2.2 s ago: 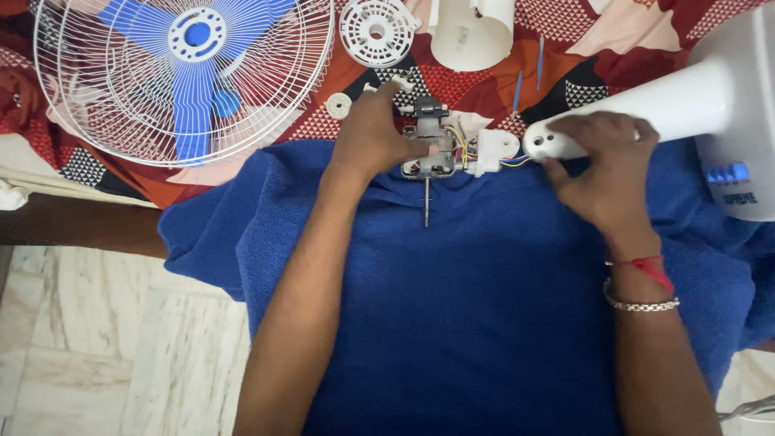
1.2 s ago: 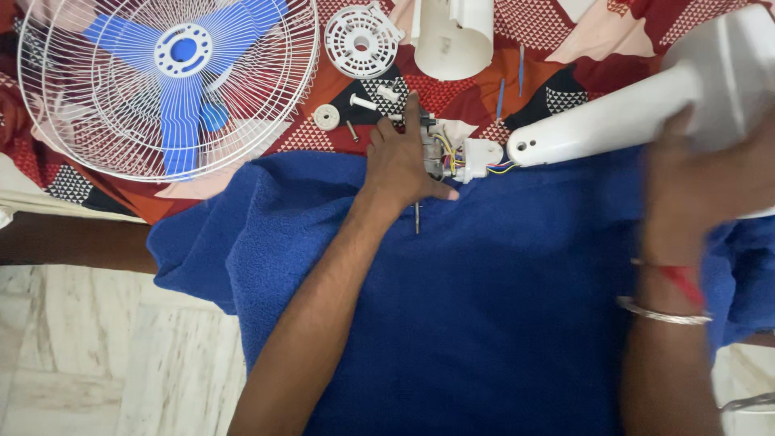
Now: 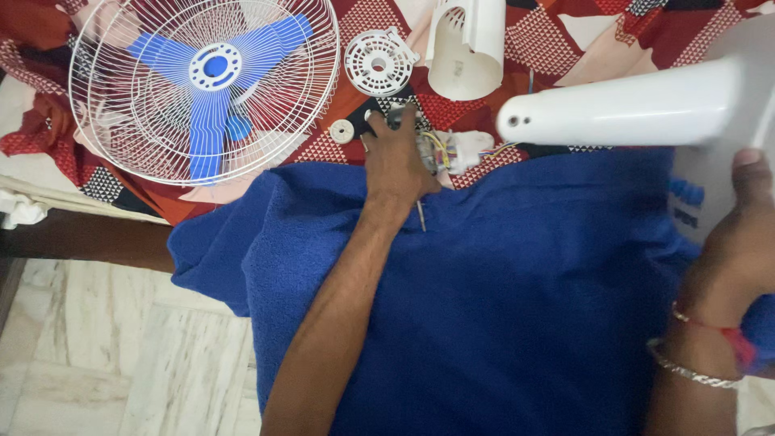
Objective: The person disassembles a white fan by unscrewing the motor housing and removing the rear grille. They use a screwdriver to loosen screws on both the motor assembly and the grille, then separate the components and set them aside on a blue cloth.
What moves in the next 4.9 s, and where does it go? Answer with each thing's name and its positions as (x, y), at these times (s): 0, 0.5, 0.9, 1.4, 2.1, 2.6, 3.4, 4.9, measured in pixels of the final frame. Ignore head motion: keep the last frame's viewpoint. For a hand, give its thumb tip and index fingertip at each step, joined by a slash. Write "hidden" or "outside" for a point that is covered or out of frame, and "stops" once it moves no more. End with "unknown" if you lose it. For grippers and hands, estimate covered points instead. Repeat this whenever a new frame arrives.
white fan stand with black base plate: (696, 115) (617, 121) (677, 121) (611, 154) (582, 165) (518, 94) (423, 68) (446, 75)
metal fan motor with shaft: (426, 151) (414, 149) (396, 124) stops
thin blue screwdriver: (530, 81) (530, 81) (530, 81) (530, 81) (530, 81) (530, 81) (530, 81) (595, 86)
left hand: (433, 191)/(411, 106) (413, 176)/(392, 98) (476, 155)/(451, 90) (543, 170)/(540, 159) (560, 214)/(563, 152) (448, 137)/(463, 100) (357, 69)/(380, 66) (388, 84)/(407, 88)
right hand: (739, 157)/(727, 144) (632, 188)/(689, 169) (677, 189)/(725, 180) (568, 210)/(570, 212) (693, 170)/(712, 165) (562, 182)/(581, 130) (530, 105)/(536, 105) (540, 93)/(548, 97)

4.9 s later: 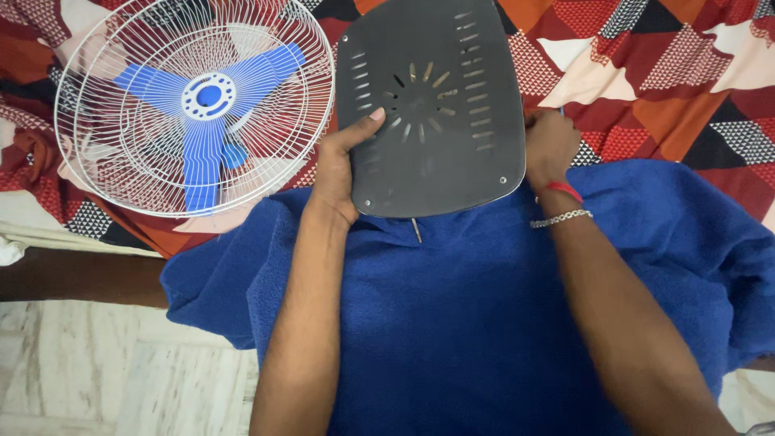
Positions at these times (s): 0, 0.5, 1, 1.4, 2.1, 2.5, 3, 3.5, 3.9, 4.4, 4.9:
white fan stand with black base plate: (430, 107) (473, 155) (481, 171) (490, 179) (496, 182) (499, 183) (494, 175) (499, 178) stops
thin blue screwdriver: hidden (652, 139) (656, 130) (628, 127) (632, 117) (630, 122) (597, 113) (609, 117) (611, 116) (612, 118) (610, 110)
left hand: (378, 115)/(395, 119) (424, 169)/(437, 149) (435, 174)/(432, 140) (440, 168)/(444, 145) (452, 144)/(457, 148) (457, 146)/(460, 146) (449, 137)/(455, 146) (450, 141)/(453, 142) (455, 142)/(455, 152) (456, 142)/(455, 156) (453, 141)/(454, 146)
right hand: (515, 121)/(523, 124) (642, 146)/(641, 135) (614, 141)/(707, 122) (610, 122)/(658, 129) (606, 116)/(657, 126) (610, 116)/(656, 130) (601, 119)/(621, 142) (611, 109)/(628, 133) (620, 103)/(639, 126) (621, 101)/(642, 124) (620, 106)/(640, 116)

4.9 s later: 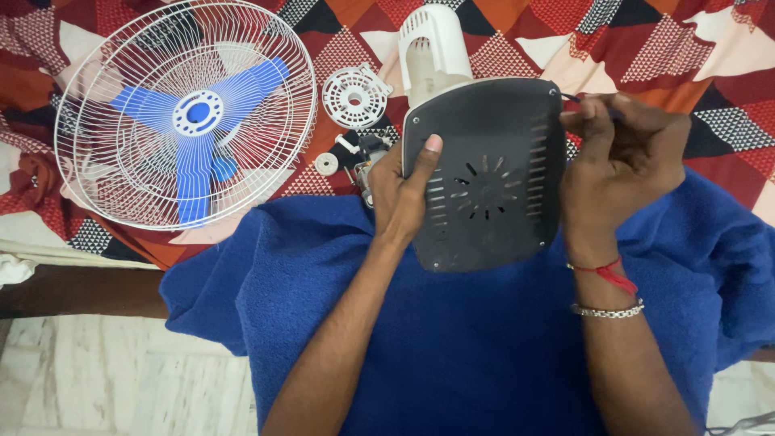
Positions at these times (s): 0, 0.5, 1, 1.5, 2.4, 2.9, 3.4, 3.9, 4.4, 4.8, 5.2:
white fan stand with black base plate: (484, 176) (481, 181) (485, 183) (483, 184) (475, 175) (475, 173) (477, 170) (471, 182) (494, 215) (488, 211) (489, 203)
thin blue screwdriver: (587, 103) (577, 110) hidden hidden (490, 284) (485, 279) (495, 305) (549, 141) (546, 198) (587, 179) (519, 146)
left hand: (434, 140)/(437, 145) (433, 143)/(438, 149) (439, 145)/(442, 150) (435, 142)/(439, 157) (408, 138)/(410, 118) (403, 135)/(405, 117) (404, 131)/(405, 113) (407, 138)/(396, 105) (483, 185)/(472, 145) (484, 162)/(456, 127) (469, 164)/(448, 133)
right hand: (599, 98)/(620, 107) (598, 104)/(611, 109) (595, 114)/(629, 123) (600, 116)/(637, 124) (535, 177)/(540, 168) (498, 292)/(492, 266) (502, 311)/(502, 301) (543, 143)/(551, 142) (541, 188)/(553, 185) (569, 167)/(583, 168) (532, 148)/(537, 133)

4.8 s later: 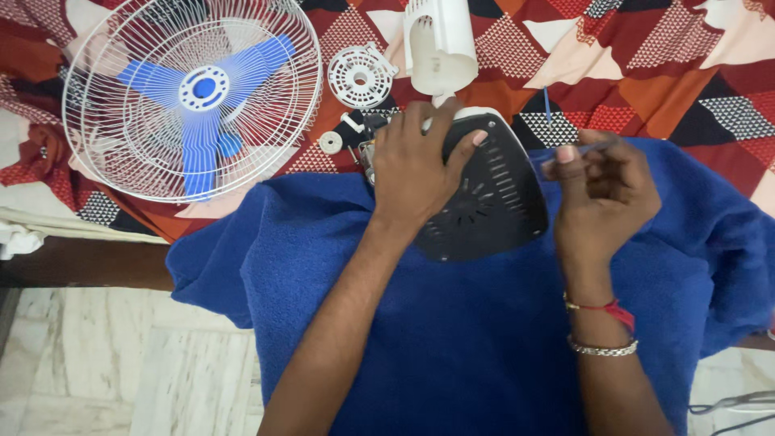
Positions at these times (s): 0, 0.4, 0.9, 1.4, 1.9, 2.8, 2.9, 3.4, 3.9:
white fan stand with black base plate: (484, 188) (486, 179) (497, 181) (497, 177) (494, 178) (492, 180) stops
thin blue screwdriver: (581, 153) (513, 117) (532, 145) (505, 136) (505, 138) (495, 139) (490, 139) (516, 155) (512, 146)
left hand: (481, 138)/(454, 102) (466, 140)/(447, 109) (487, 138)/(484, 113) (458, 124)/(460, 96) (467, 132)/(463, 99) (473, 137)/(471, 103) (473, 138)/(470, 105) (488, 150)/(486, 113) (477, 142)/(474, 105)
right hand: (566, 143)/(580, 144) (528, 122)/(533, 107) (550, 155)/(563, 147) (513, 145)/(527, 134) (513, 148)/(530, 143) (506, 150)/(515, 141) (501, 152)/(502, 143) (514, 157)/(555, 159) (522, 151)/(550, 154)

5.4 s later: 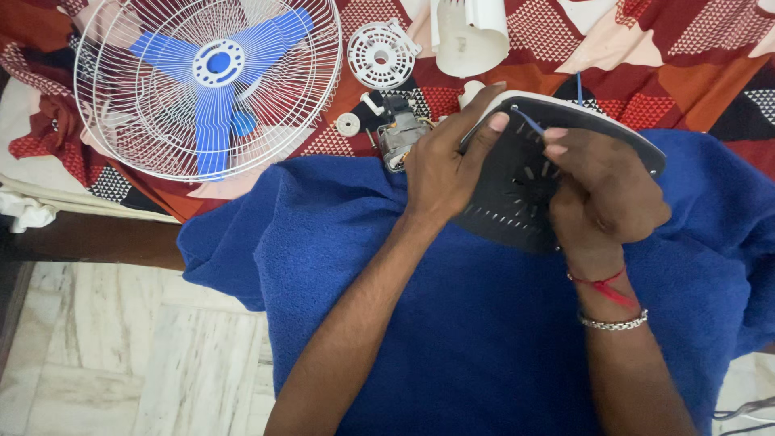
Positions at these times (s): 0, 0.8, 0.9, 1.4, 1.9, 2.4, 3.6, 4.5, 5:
thin blue screwdriver: (536, 127) (532, 134) (536, 136) (542, 140) (556, 152) (554, 150) (563, 150) (561, 144) (559, 145)
left hand: (504, 121)/(502, 82) (515, 137)/(514, 92) (516, 138)/(512, 95) (523, 140)/(519, 98) stops
right hand: (564, 136)/(554, 147) (537, 154)/(529, 160) (540, 149)/(537, 151) (558, 152)/(564, 131) (551, 162)/(586, 164) (546, 153)/(576, 169) (568, 155)/(604, 161) (587, 166)/(618, 162) (580, 168)/(606, 162)

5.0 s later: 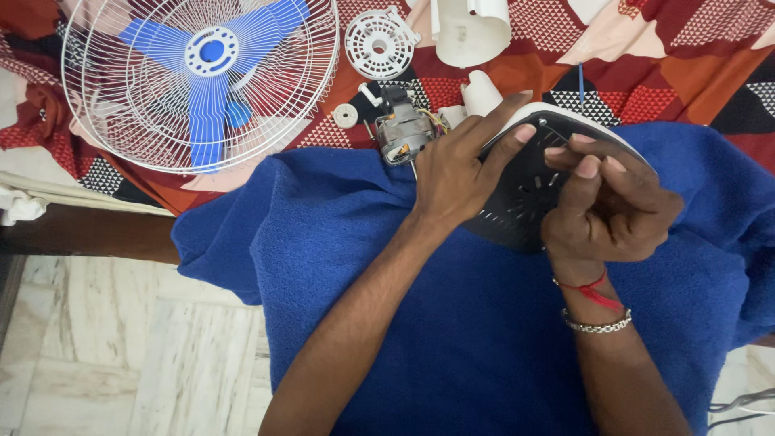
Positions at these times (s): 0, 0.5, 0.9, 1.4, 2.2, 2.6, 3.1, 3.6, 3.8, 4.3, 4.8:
thin blue screwdriver: (567, 139) (568, 139) (557, 148) (552, 136) (547, 131) (550, 159) (542, 129) (546, 133) (546, 134) (569, 150) (545, 133)
right hand: (588, 163)/(615, 157) (599, 161)/(627, 160) (548, 157)/(574, 174) (555, 152)/(554, 147) (541, 160)/(551, 130) (578, 144)/(615, 104) (562, 146)/(549, 137) (555, 162)/(566, 118) (546, 143)/(568, 109) (563, 145)/(613, 158) (560, 137)/(567, 144)

